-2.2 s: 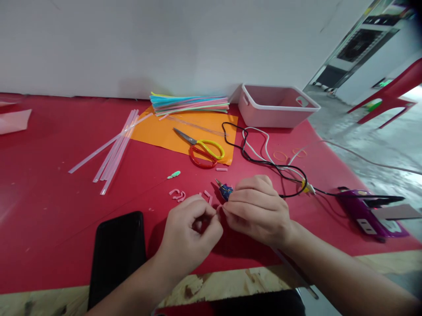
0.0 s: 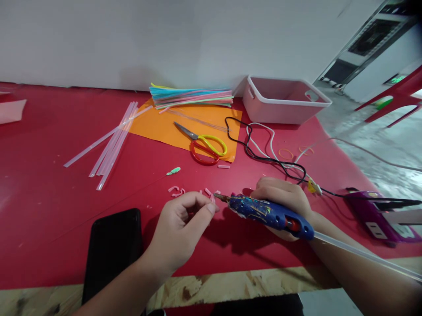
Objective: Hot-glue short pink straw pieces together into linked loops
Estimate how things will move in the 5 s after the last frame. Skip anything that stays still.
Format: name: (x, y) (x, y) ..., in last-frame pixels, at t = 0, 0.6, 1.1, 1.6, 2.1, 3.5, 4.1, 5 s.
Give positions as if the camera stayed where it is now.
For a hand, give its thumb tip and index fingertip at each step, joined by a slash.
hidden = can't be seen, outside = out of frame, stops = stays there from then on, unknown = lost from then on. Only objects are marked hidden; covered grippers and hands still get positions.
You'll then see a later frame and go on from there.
blue hot glue gun: (269, 214) (268, 215) (268, 215) (271, 218) (269, 218) (294, 210) (293, 235) (290, 233)
short bent pink straw piece: (214, 198) (214, 198) (213, 199) (213, 196) (215, 198) (223, 211) (226, 234) (229, 237)
left hand: (213, 205)/(212, 219) (213, 205)/(210, 220) (213, 205)/(211, 221) (212, 203)/(213, 216) (214, 205)/(213, 220) (209, 208)/(221, 213) (207, 217)/(225, 221) (217, 218)/(225, 224)
right hand: (259, 218)/(251, 206) (263, 220)/(251, 203) (260, 218)/(251, 202) (265, 222)/(252, 206) (264, 224)/(250, 206) (274, 216)/(267, 211) (293, 254)/(265, 235) (285, 244)/(264, 232)

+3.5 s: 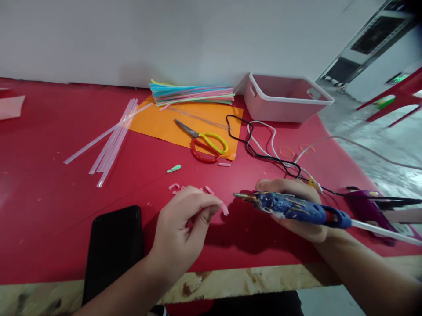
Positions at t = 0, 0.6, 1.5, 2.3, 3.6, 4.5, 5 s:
blue hot glue gun: (295, 208) (294, 232) (291, 230) (294, 233) (298, 237) stops
short bent pink straw piece: (224, 208) (226, 231) (230, 234) (231, 229) (233, 227) (232, 224) (232, 223)
left hand: (210, 205)/(222, 210) (208, 214)/(226, 218) (217, 215)/(225, 221) (219, 217)/(228, 228) (220, 220)/(229, 226) stops
right hand: (274, 214)/(268, 208) (293, 251)/(266, 232) (286, 241)/(265, 229) (311, 259)/(263, 225) (277, 229)/(263, 225) stops

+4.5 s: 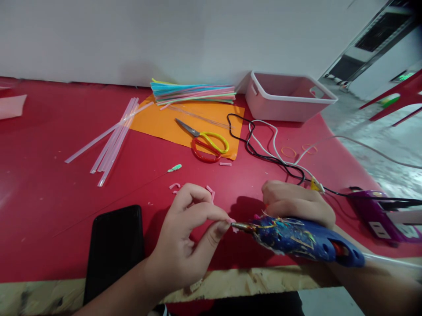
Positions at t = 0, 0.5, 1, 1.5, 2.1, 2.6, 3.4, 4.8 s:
blue hot glue gun: (301, 239) (301, 239) (301, 239) (301, 240) (255, 181) (249, 202) (243, 197) (243, 197)
short bent pink straw piece: (233, 224) (233, 223) (233, 221) (233, 221) (232, 215) (239, 221) (242, 230) (236, 224)
left hand: (223, 220)/(230, 226) (222, 219)/(230, 226) (222, 218)/(229, 226) (222, 218)/(229, 226) (214, 210)/(227, 212) (218, 218)/(231, 224) (227, 224)/(235, 233) (226, 233)/(225, 241)
right hand: (277, 230)/(267, 225) (278, 227)/(267, 225) (279, 228)/(266, 224) (279, 225)/(266, 224) (267, 192)/(254, 180) (274, 193)/(262, 197) (242, 228)/(241, 223) (240, 222)/(244, 227)

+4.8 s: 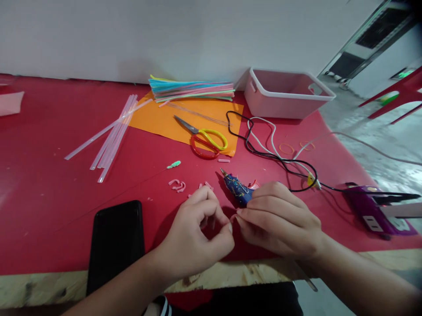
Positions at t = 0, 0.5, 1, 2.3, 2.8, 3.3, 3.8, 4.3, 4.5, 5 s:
blue hot glue gun: (241, 192) (241, 192) (241, 192) (241, 192) (245, 196) (302, 193) (270, 211) (266, 216) (265, 216) (262, 215)
short bent pink straw piece: (233, 218) (229, 215) (226, 210) (228, 212) (211, 187) (205, 187) (211, 191) stops
left hand: (223, 226)/(223, 234) (222, 224)/(220, 230) (217, 219)/(216, 225) (221, 220)/(219, 229) (212, 193)/(209, 200) (208, 191)/(199, 202) (211, 202)/(202, 212) stops
right hand: (237, 216)/(241, 220) (235, 216)/(237, 220) (232, 211)/(233, 208) (236, 214)/(235, 219) (273, 197)/(248, 178) (267, 191)/(269, 189) (252, 217)/(251, 210) (255, 213)/(248, 207) (251, 208)/(247, 205) (251, 208)/(246, 201)

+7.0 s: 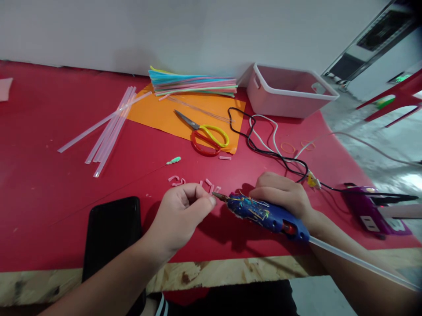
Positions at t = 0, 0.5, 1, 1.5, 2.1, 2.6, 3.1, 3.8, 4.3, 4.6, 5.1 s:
right hand: (253, 209)/(247, 203) (255, 202)/(250, 199) (256, 204)/(250, 198) (256, 202)/(250, 198) (254, 203)/(249, 200) (255, 206)/(248, 203) (257, 202)/(250, 199) (256, 202)/(250, 199) (254, 205)/(248, 202) (254, 204)/(248, 202) (255, 201)/(249, 198)

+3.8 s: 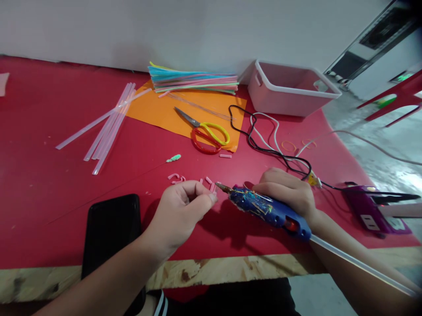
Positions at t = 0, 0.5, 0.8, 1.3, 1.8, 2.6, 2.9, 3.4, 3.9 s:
blue hot glue gun: (269, 211) (269, 214) (266, 213) (265, 210) (250, 191) (238, 189) stops
short bent pink straw piece: (214, 188) (217, 186) (217, 186) (216, 186) (215, 180) (240, 214) (242, 221) (248, 218) (244, 215)
left hand: (214, 198)/(205, 206) (216, 196)/(208, 204) (216, 195)/(208, 205) (216, 195)/(205, 209) (214, 187)/(209, 201) (241, 222)/(230, 226) (246, 220)/(229, 233) (240, 225)/(243, 218) (238, 222)/(239, 227)
right hand: (256, 200)/(250, 197) (255, 204)/(249, 201) (255, 202)/(248, 201) (256, 199)/(250, 196) (258, 195)/(249, 184) (245, 212)/(231, 201) (247, 220)/(244, 222) (253, 213)/(251, 221) (250, 203)/(241, 203)

